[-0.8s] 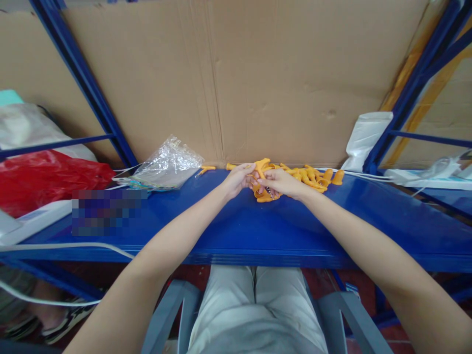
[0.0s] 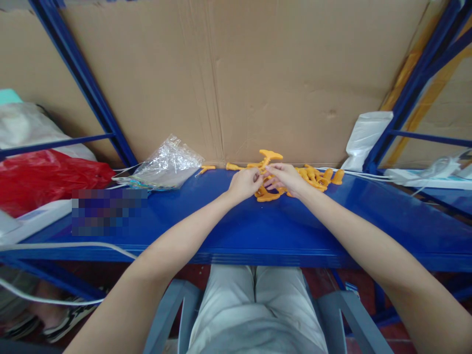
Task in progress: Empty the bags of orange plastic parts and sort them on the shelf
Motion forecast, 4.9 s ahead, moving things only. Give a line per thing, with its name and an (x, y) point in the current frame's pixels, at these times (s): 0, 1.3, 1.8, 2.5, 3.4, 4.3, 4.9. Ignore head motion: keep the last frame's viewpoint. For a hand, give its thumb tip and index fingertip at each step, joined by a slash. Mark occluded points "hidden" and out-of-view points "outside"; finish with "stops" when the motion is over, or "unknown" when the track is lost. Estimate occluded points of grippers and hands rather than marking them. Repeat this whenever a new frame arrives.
orange T-handle corkscrew: (268, 159) (210, 166) stops
left hand: (259, 176)/(257, 182) (207, 171)/(206, 173) (205, 173)/(202, 173) (204, 174)/(201, 174) (210, 174)/(211, 172) (210, 173)/(212, 172) (228, 171)/(227, 174)
right hand: (265, 167)/(265, 170) (271, 168)/(269, 169) (271, 168)/(270, 170) (270, 170)/(269, 172) (270, 169)/(268, 172) (258, 192)/(260, 192) (257, 191)/(264, 193)

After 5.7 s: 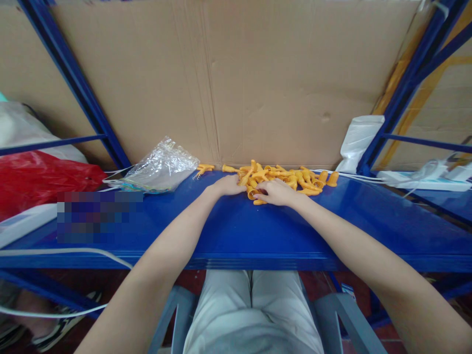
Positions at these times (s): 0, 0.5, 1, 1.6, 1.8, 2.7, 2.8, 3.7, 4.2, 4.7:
orange T-handle corkscrew: (244, 178) (251, 158) (262, 163) (260, 167) (258, 167) (258, 168) (258, 168) (258, 169) (257, 165) (258, 164)
orange plastic corkscrew cap: hidden (245, 173) (266, 174) (277, 175) (278, 175) (277, 174) (276, 174) (277, 174) (281, 170) (281, 167)
left hand: (245, 188)/(242, 186) (246, 172)/(242, 177) (263, 181)/(259, 183) (262, 173)/(256, 177) (259, 169)/(255, 180) (260, 167)/(257, 179) (261, 166)/(257, 181) (262, 167)/(257, 181) (258, 165)/(255, 173) (258, 168)/(258, 172)
right hand: (254, 194)/(259, 197) (256, 181)/(252, 184) (260, 174)/(261, 178) (270, 177)/(272, 179) (271, 178)/(274, 179) (277, 175)/(276, 174) (276, 177)/(275, 175) (276, 175)/(276, 174) (267, 174)/(278, 173) (278, 157)/(285, 165)

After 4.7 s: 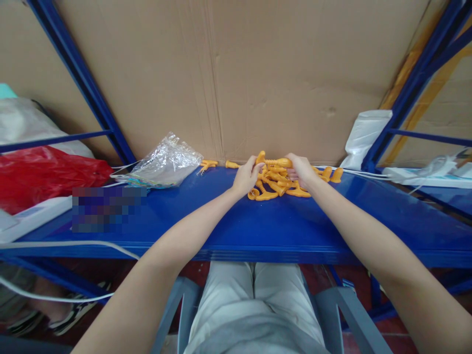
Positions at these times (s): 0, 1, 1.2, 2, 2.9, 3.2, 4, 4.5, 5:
orange T-handle corkscrew: (261, 159) (263, 165) (263, 165) (262, 162) (268, 167) (267, 168) (265, 164) (259, 163) (254, 160)
right hand: (281, 153)/(288, 161) (285, 159)/(290, 163) (288, 158)/(293, 160) (288, 149)/(295, 156) (275, 176)/(284, 178) (278, 169)/(280, 174) (279, 168)/(281, 169) (281, 168)/(282, 166) (276, 168)/(274, 163)

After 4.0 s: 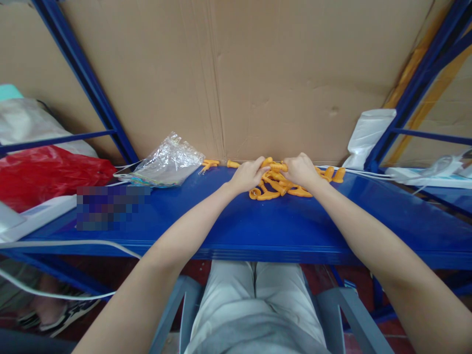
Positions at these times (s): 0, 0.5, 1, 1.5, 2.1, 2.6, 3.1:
orange T-handle corkscrew: (267, 163) (260, 163) (256, 160) (250, 158) (249, 159) (249, 159) (243, 155)
orange plastic corkscrew cap: (281, 167) (279, 167) (278, 164) (293, 158) (344, 165) (341, 170) (338, 174)
left hand: (270, 166)/(264, 169) (263, 163)/(265, 172) (257, 160)/(260, 164) (250, 155)/(252, 162) (253, 152)/(252, 163) (252, 153)/(252, 164) (246, 156)/(245, 155)
right hand: (281, 167)/(283, 169) (283, 168)/(284, 166) (278, 168)/(276, 163) (293, 159)/(293, 156) (337, 167)/(350, 164) unknown

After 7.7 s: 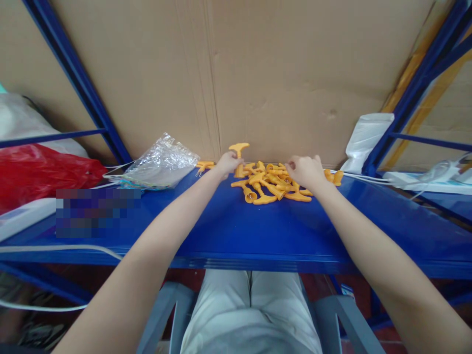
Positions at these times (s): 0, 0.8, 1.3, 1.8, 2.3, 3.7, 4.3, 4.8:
orange T-handle corkscrew with cap: (239, 157) (252, 160) (262, 169) stops
left hand: (244, 161)/(242, 159) (251, 156)/(247, 161) (253, 170)/(253, 168) (253, 168)/(251, 166) (251, 166)/(247, 167) (251, 165)/(256, 162) stops
right hand: (287, 163)/(288, 167) (260, 178)/(259, 176) (272, 175)/(270, 170) (276, 170)/(273, 166) (276, 169)/(272, 164) (271, 174)/(270, 174) (273, 174)/(271, 174) (273, 171)/(270, 167)

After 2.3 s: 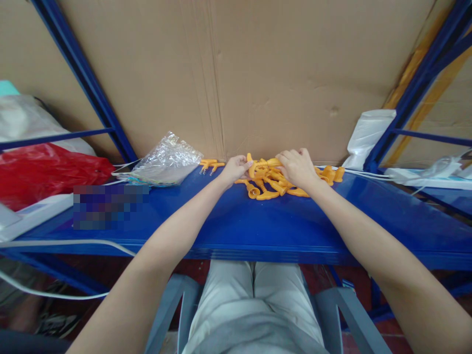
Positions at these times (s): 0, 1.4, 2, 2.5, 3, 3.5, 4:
left hand: (254, 163)/(250, 164) (253, 162)/(259, 159) (255, 166)/(258, 162) (256, 164)/(256, 161) (257, 162)/(254, 164) (257, 168)/(257, 167) (257, 167)/(258, 165)
right hand: (278, 165)/(274, 161) (273, 170)/(272, 170) (275, 170)/(273, 171) (275, 168)/(272, 164) stops

